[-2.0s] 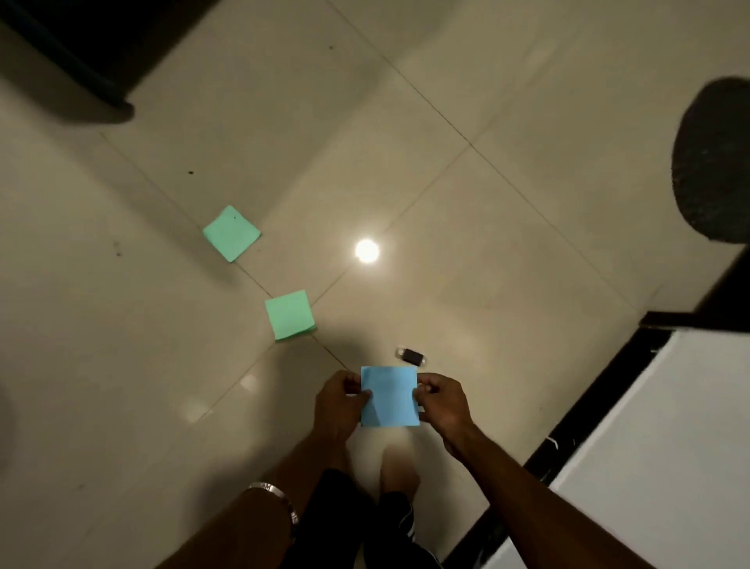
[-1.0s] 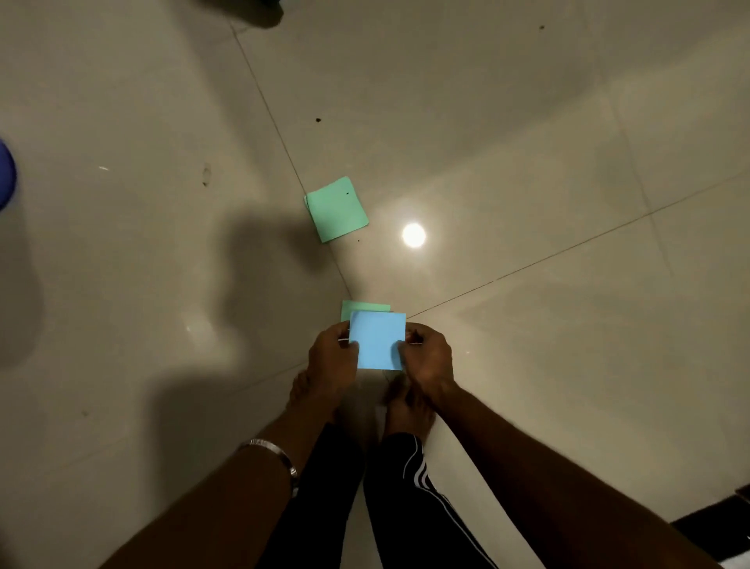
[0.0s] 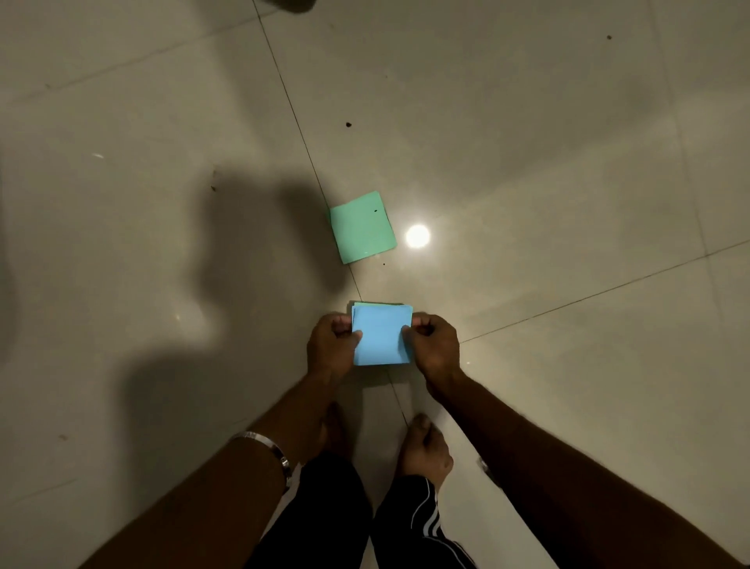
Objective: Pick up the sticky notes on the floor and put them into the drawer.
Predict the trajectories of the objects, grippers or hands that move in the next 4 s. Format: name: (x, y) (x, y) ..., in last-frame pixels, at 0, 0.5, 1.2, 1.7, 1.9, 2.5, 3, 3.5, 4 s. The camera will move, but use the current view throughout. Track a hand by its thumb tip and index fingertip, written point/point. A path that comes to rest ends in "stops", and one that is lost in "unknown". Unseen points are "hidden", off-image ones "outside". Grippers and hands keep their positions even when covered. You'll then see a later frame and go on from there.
blue sticky note pad: (382, 334) (362, 240) (365, 258) (376, 324) (386, 349) (441, 454) (460, 463) (456, 456) (490, 471)
green sticky note pad with dark speck: (363, 228) (363, 228) (372, 290) (382, 355) (389, 379) (428, 472) (436, 479) (431, 472) (458, 484)
black USB drive with silver end: (493, 470) (493, 470) (493, 470) (493, 470) (493, 470) (493, 470) (493, 470) (493, 467) (564, 487)
left hand: (358, 333)/(351, 325) (339, 255)/(337, 234) (352, 263)/(348, 255) (362, 321)/(359, 308) (370, 344)/(363, 327) (438, 453)/(419, 426) (449, 459)/(445, 437) (447, 449)/(442, 430) (475, 469)/(469, 441)
right hand: (406, 330)/(406, 323) (393, 250)/(380, 231) (393, 261)/(388, 254) (405, 329)/(409, 319) (416, 357)/(416, 340) (475, 471)/(474, 461) (509, 487)/(502, 474) (490, 472)/(497, 467) (557, 496)/(573, 490)

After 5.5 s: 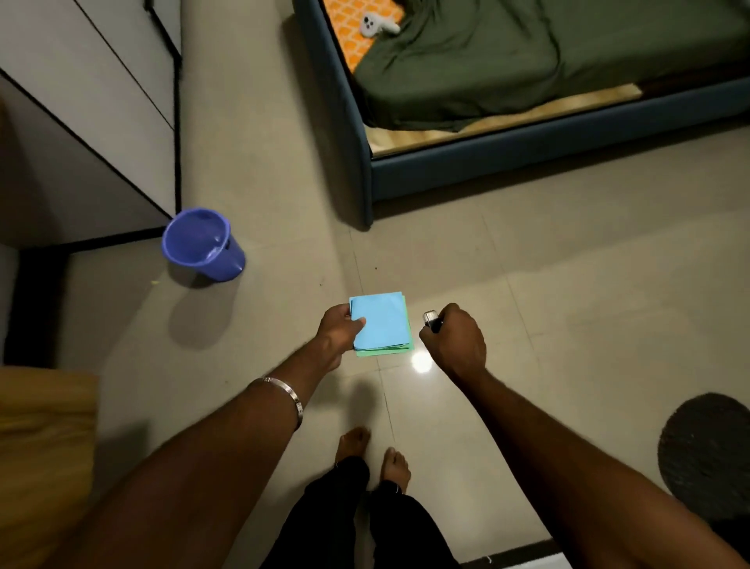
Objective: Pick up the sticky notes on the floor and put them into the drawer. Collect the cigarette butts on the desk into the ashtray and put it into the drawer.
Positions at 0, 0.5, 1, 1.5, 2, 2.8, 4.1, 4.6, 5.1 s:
blue sticky note pad: (380, 321) (276, 292) (65, 326) outside outside outside outside outside outside
green sticky note pad with dark speck: (384, 351) (300, 321) (116, 344) outside outside outside outside hidden hidden
black USB drive with silver end: (434, 320) (359, 264) (153, 250) outside outside outside outside outside outside
left hand: (361, 321)/(363, 312) (253, 307)/(255, 292) (32, 354)/(40, 338) outside outside outside outside outside outside
right hand: (434, 327)/(443, 328) (357, 274)/(373, 269) (149, 258)/(172, 243) outside outside outside outside outside outside

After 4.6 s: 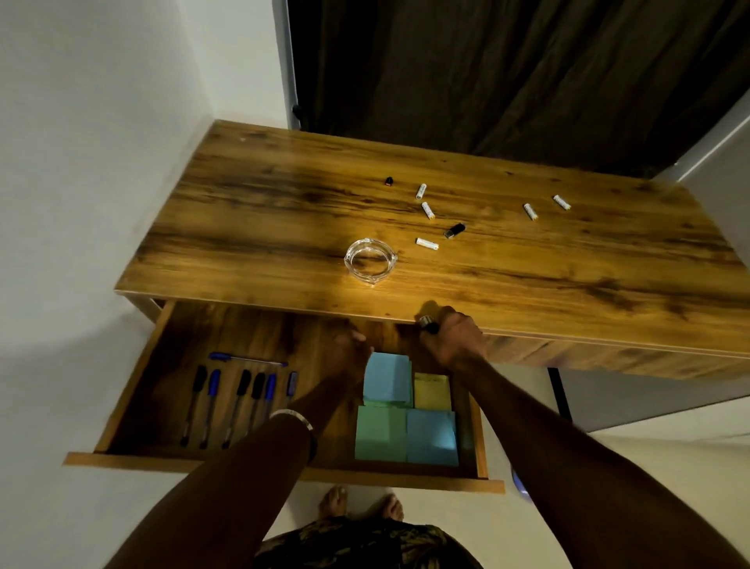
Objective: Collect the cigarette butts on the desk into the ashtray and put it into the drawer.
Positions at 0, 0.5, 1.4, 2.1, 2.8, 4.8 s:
black USB drive with silver end: (429, 325) (429, 293) (401, 245) (386, 255) hidden (394, 258)
round clear glass ashtray: (370, 260) (370, 260) (387, 253) (383, 256) (410, 260) (403, 253)
left hand: (368, 349)/(364, 345) (380, 297)/(352, 278) (405, 271)/(365, 229) (399, 272)/(369, 233) (447, 263)/(427, 236) (524, 200)/(527, 198)
right hand: (419, 329)/(440, 318) (412, 293)/(432, 283) (389, 248)/(403, 241) (382, 262)/(389, 245) (484, 269)/(490, 259) (551, 199)/(552, 205)

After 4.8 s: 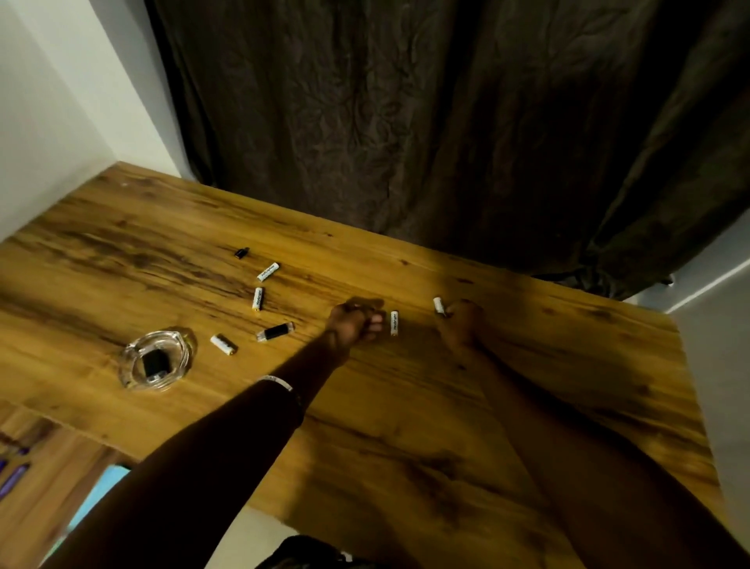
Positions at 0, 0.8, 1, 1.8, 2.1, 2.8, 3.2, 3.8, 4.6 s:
small white cylinder (cigarette butt): (439, 306) (378, 316) (312, 311) hidden hidden hidden hidden hidden hidden
small white cylinder (cigarette butt): (394, 323) (310, 334) (300, 331) (171, 349) (137, 357) hidden hidden hidden hidden
small white cylinder (cigarette butt): (223, 344) (223, 344) (223, 344) (216, 343) (199, 327) hidden hidden hidden hidden
left hand: (371, 312)/(382, 308) (313, 318)/(324, 315) (303, 313)/(309, 314) (161, 337)/(161, 338) (130, 333)/(137, 332) (142, 349)/(143, 353) (149, 360)/(140, 336) (137, 353)/(133, 338) (165, 328)/(155, 313)
right hand: (431, 311)/(439, 318) (376, 321)/(380, 325) (316, 319)/(322, 316) (209, 353)/(207, 338) (190, 335)/(196, 326) (158, 343)/(161, 335) (157, 344)/(159, 340) (189, 338)/(185, 341) (255, 318)/(253, 324)

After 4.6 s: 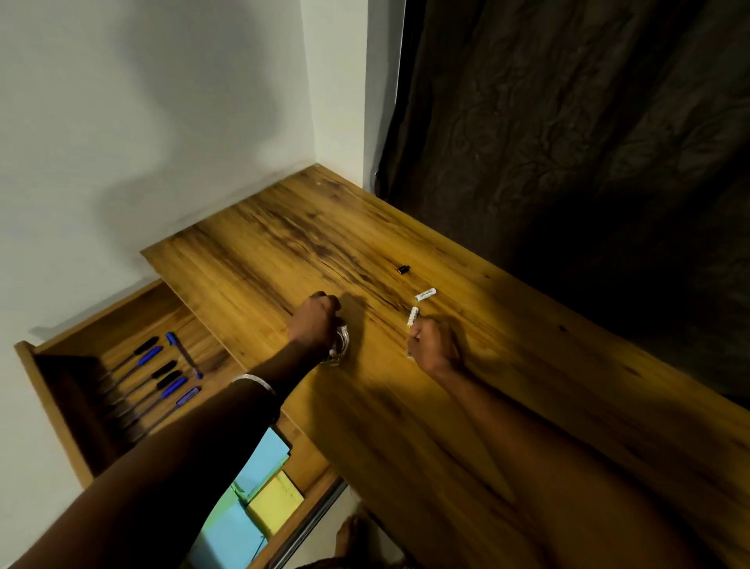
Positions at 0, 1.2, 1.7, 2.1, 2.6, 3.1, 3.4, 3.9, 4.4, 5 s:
slim black USB drive: (414, 348) (400, 327) (387, 311) (381, 305) (377, 298) (375, 296) (375, 292) (370, 291) (371, 301) (348, 353)
small white cylinder (cigarette butt): (412, 316) (412, 316) (406, 314) (388, 304) (386, 301) (383, 298) (384, 295) (379, 295) (382, 303) hidden
small white cylinder (cigarette butt): (425, 293) (425, 293) (425, 293) (425, 293) (417, 298) (390, 295) (390, 292) (385, 292) (387, 301) (366, 346)
tiny black clip: (403, 269) (403, 269) (403, 269) (403, 269) (403, 269) (403, 269) (403, 269) (403, 279) (415, 296) (413, 342)
left hand: (341, 319)/(336, 303) (394, 322)/(399, 327) (390, 310)/(394, 311) (388, 294)/(390, 296) (384, 290)/(386, 290) (390, 282)/(385, 285) (391, 280)/(384, 282) (385, 283)/(379, 281) (385, 292)/(384, 290) (366, 333)/(372, 336)
right hand: (413, 336)/(409, 341) (405, 325)/(405, 322) (400, 322)/(401, 311) unknown

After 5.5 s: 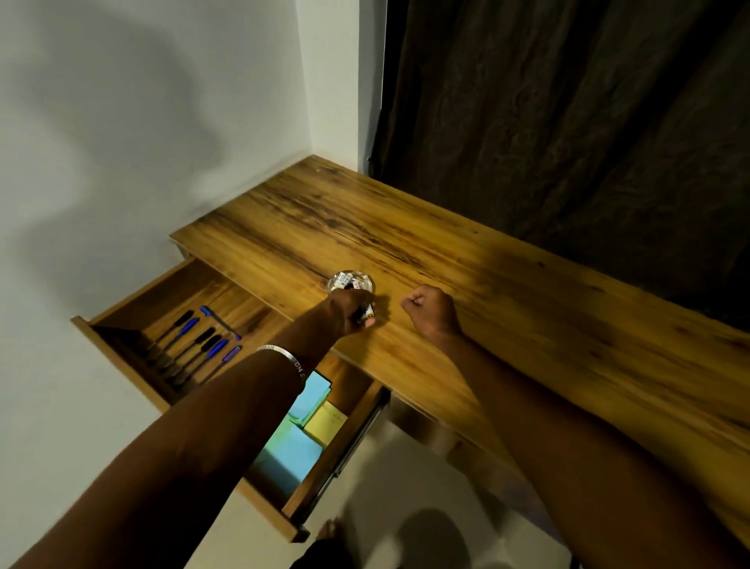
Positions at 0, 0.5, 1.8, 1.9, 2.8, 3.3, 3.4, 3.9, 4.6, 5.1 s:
small white cylinder (cigarette butt): (369, 312) (330, 298) hidden hidden hidden hidden hidden hidden hidden hidden
tiny black clip: (416, 303) (375, 295) hidden hidden hidden hidden hidden hidden hidden hidden
left hand: (371, 299)/(374, 300) (338, 293)/(341, 287) (354, 270)/(356, 276) (355, 272)/(355, 277) (353, 273)/(360, 274) (356, 272)/(365, 270) (354, 278)/(365, 273) (348, 292)/(356, 284) (337, 268)/(345, 269) (333, 280)/(334, 283)
right hand: (404, 301)/(408, 303) (368, 300)/(368, 295) (367, 283)/(365, 283) (366, 284)/(366, 284) (362, 290)/(362, 286) (362, 293)/(362, 289) (362, 293)/(361, 289) (363, 290)/(363, 293) (370, 290)/(372, 290) (363, 299)/(363, 297)

